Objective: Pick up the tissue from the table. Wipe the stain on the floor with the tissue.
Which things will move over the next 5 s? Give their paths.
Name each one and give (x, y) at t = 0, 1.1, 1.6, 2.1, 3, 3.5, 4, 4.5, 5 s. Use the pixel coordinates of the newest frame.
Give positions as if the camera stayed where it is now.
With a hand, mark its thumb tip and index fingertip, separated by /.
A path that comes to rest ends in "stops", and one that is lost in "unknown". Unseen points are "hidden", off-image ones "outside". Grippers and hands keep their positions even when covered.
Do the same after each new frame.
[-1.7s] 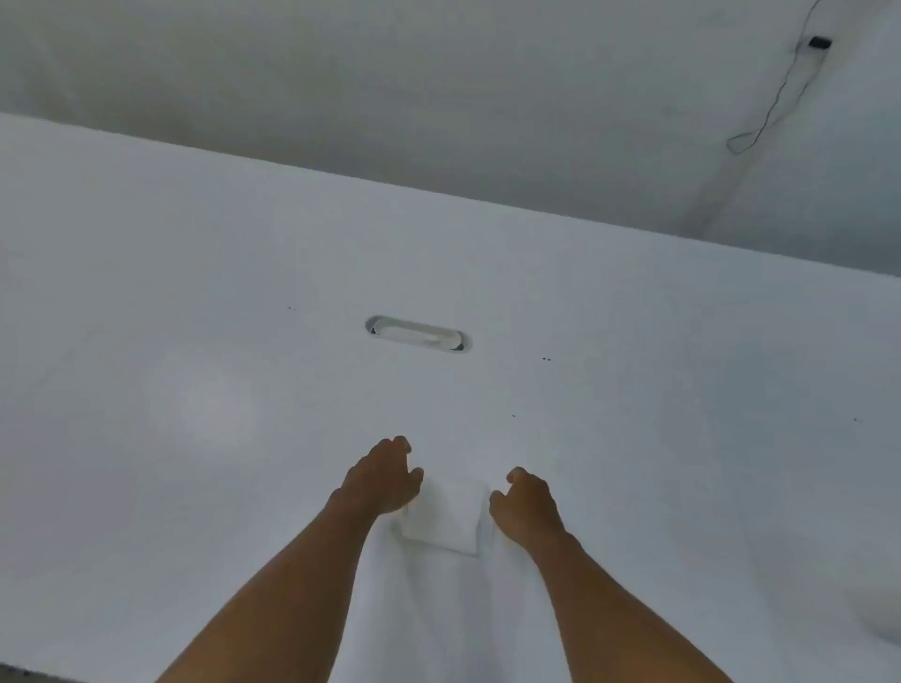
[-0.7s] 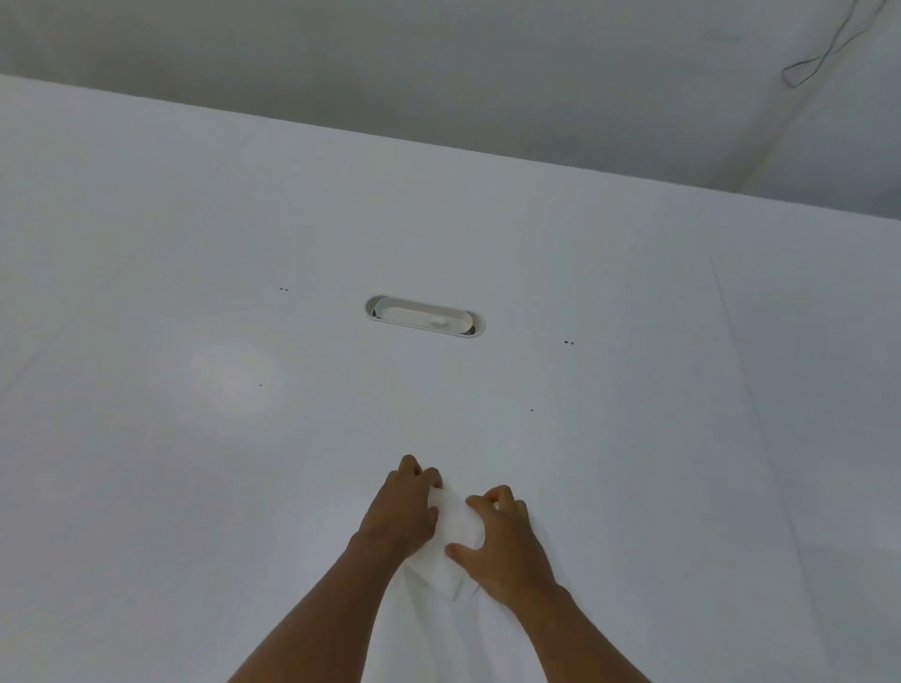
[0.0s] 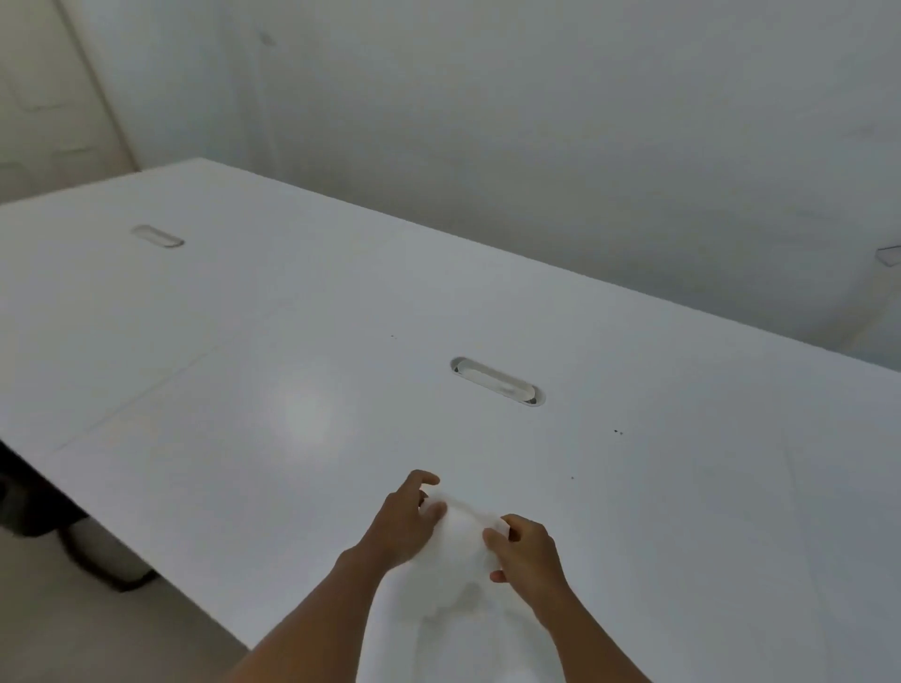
white paper tissue: (458, 542) outside hidden outside outside outside outside outside outside
left hand: (439, 501)/(441, 485) outside unknown
right hand: (491, 537)/(488, 545) outside outside outside outside outside outside outside outside

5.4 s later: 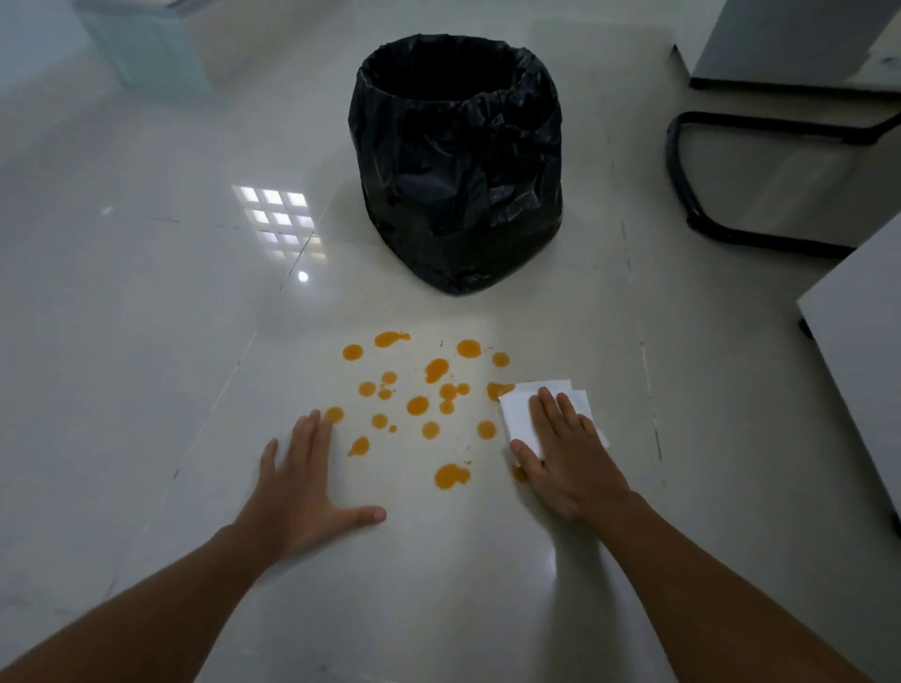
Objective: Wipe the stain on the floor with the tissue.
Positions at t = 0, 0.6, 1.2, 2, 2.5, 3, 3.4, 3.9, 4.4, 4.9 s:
white paper tissue: (546, 421) (539, 431) (510, 456) (496, 460) (470, 461) (463, 457) (459, 459) (457, 454) (447, 454) (394, 436)
left hand: (383, 506)/(319, 414) (381, 516)/(317, 417) (377, 516)/(322, 430) (378, 517)/(323, 427) (373, 534)/(324, 429) (372, 519)/(318, 427) (372, 519)/(317, 426) (364, 506)/(318, 425) (344, 512)/(299, 425) (341, 506)/(288, 424)
right hand: (517, 439)/(538, 392) (513, 447)/(530, 400) (509, 465)/(508, 417) (489, 463)/(504, 412) (445, 469)/(473, 414) (435, 472)/(462, 419) (434, 473)/(459, 417) (430, 473)/(451, 421) (424, 478)/(437, 424) (365, 465)/(387, 409)

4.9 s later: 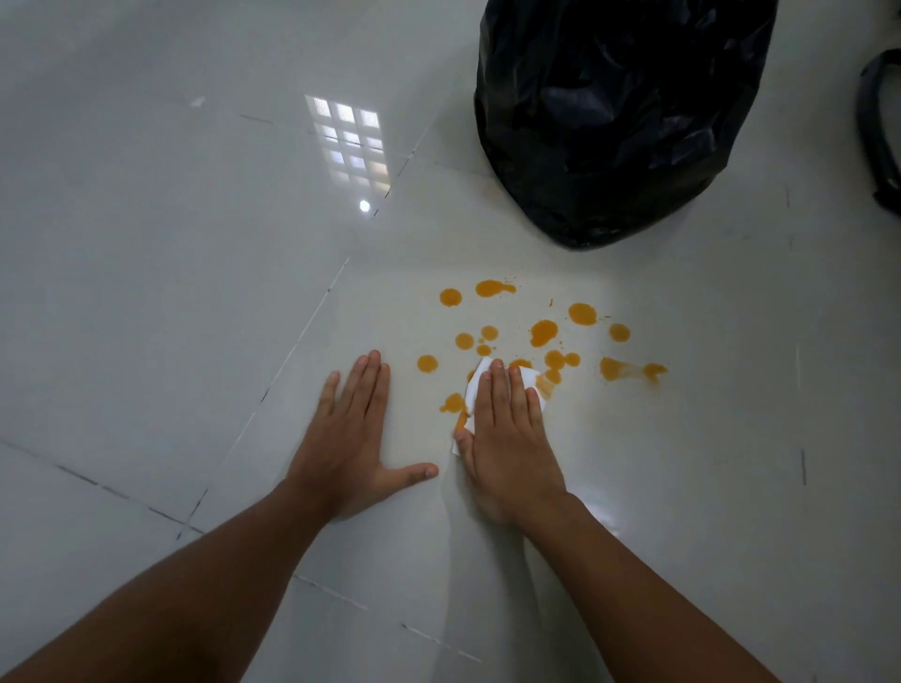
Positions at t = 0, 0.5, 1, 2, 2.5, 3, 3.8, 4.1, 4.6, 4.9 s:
white paper tissue: (496, 400) (475, 391) (449, 374) (449, 369) (441, 346) (429, 326) (424, 312) (434, 318) (442, 303) (465, 284)
right hand: (462, 425)/(490, 369) (459, 410)/(478, 339) (416, 380)/(463, 317) (423, 405)/(415, 360) (408, 383)/(413, 332) (423, 356)/(413, 317) (404, 327)/(414, 287) (413, 352)/(410, 315) (399, 318)/(423, 281) (431, 294)/(452, 265)

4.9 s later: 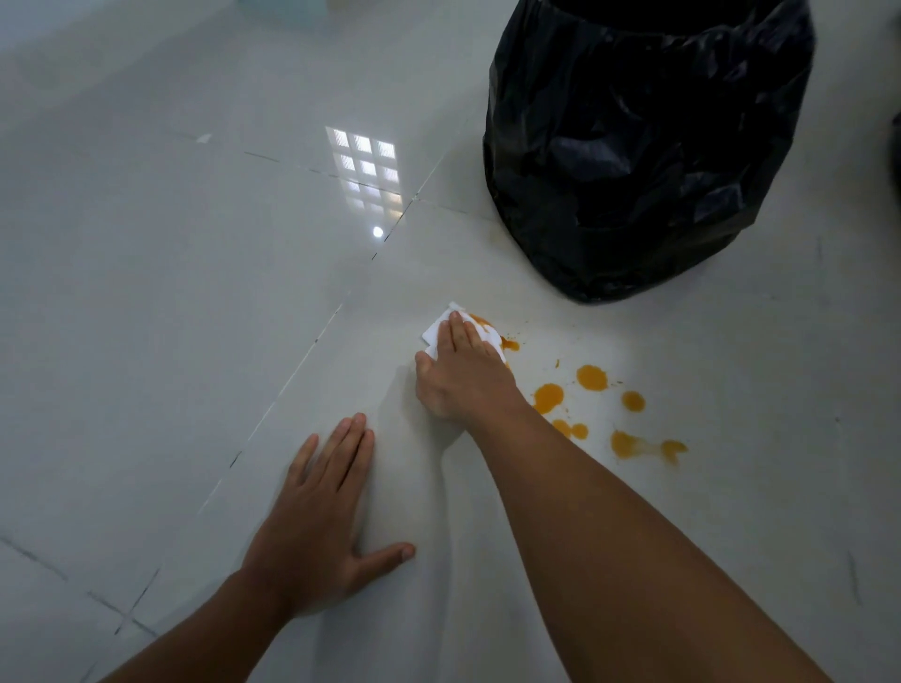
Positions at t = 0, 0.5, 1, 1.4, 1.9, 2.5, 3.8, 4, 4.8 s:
white paper tissue: (462, 341) (474, 326) (587, 335) (594, 360) (606, 369) (633, 400) (654, 442) (639, 440) (629, 431)
right hand: (424, 352)/(449, 318) (460, 338)/(460, 309) (560, 343)/(583, 313) (613, 351)/(600, 342) (624, 402)/(621, 345) (678, 433)/(650, 379) (712, 460)/(698, 425) (664, 449)/(646, 397) (607, 447)/(633, 404)

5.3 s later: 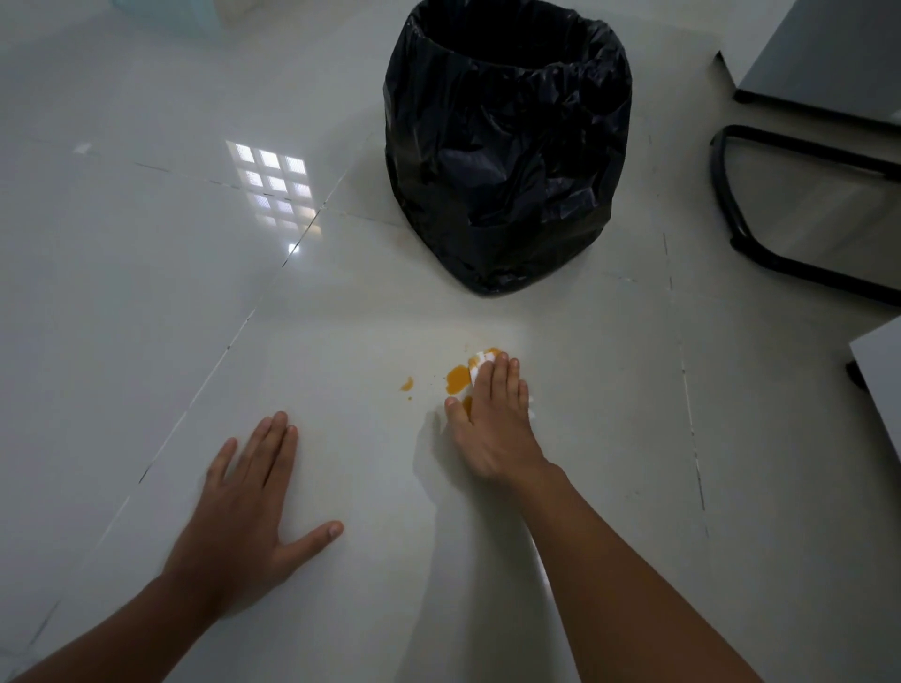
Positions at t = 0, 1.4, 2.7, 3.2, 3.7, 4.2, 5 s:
white paper tissue: (491, 379) (436, 364) (412, 393) (412, 397) (409, 413) (397, 414) (492, 393)
right hand: (454, 397)/(492, 357) (413, 394)/(430, 347) (430, 420)/(428, 401) (424, 432)/(424, 442) (419, 417)/(394, 374) (394, 421)/(395, 412) (497, 383)/(493, 388)

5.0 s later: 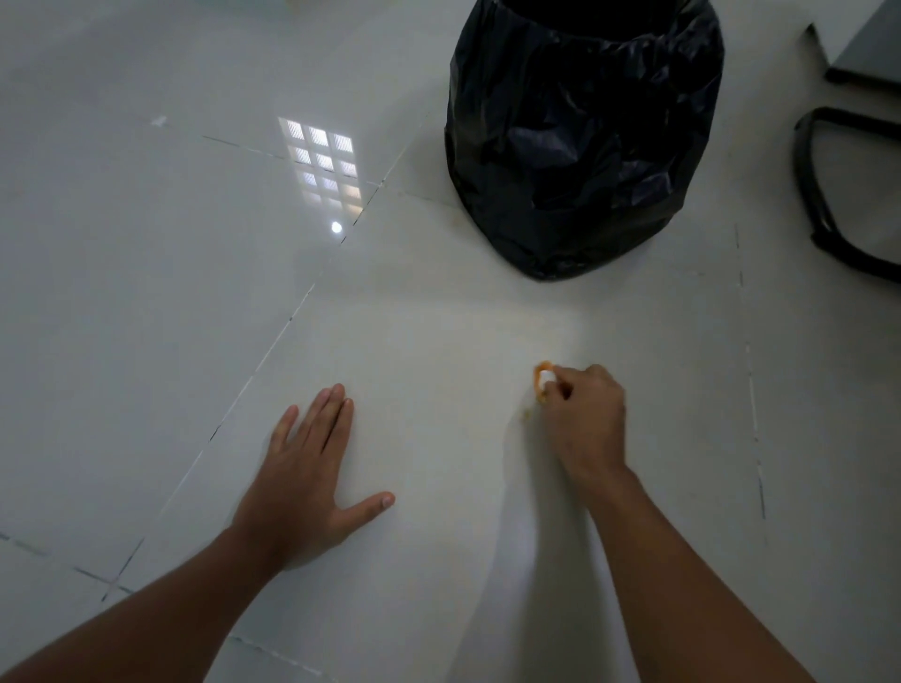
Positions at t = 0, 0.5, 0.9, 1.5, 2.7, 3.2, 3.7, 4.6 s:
white paper tissue: (546, 382) (595, 362) (465, 332) (555, 334) (510, 473) (483, 467) (487, 411) (499, 439)
left hand: (388, 493)/(346, 407) (388, 494)/(347, 406) (386, 495)/(347, 409) (388, 495)/(348, 409) (394, 512)/(345, 407) stops
right hand: (552, 372)/(547, 377) (602, 361)/(601, 369) (477, 330)/(471, 334) (566, 329)/(566, 349) (518, 466)/(517, 479) (493, 454)/(481, 467) (492, 406)/(488, 419) (507, 435)/(499, 433)

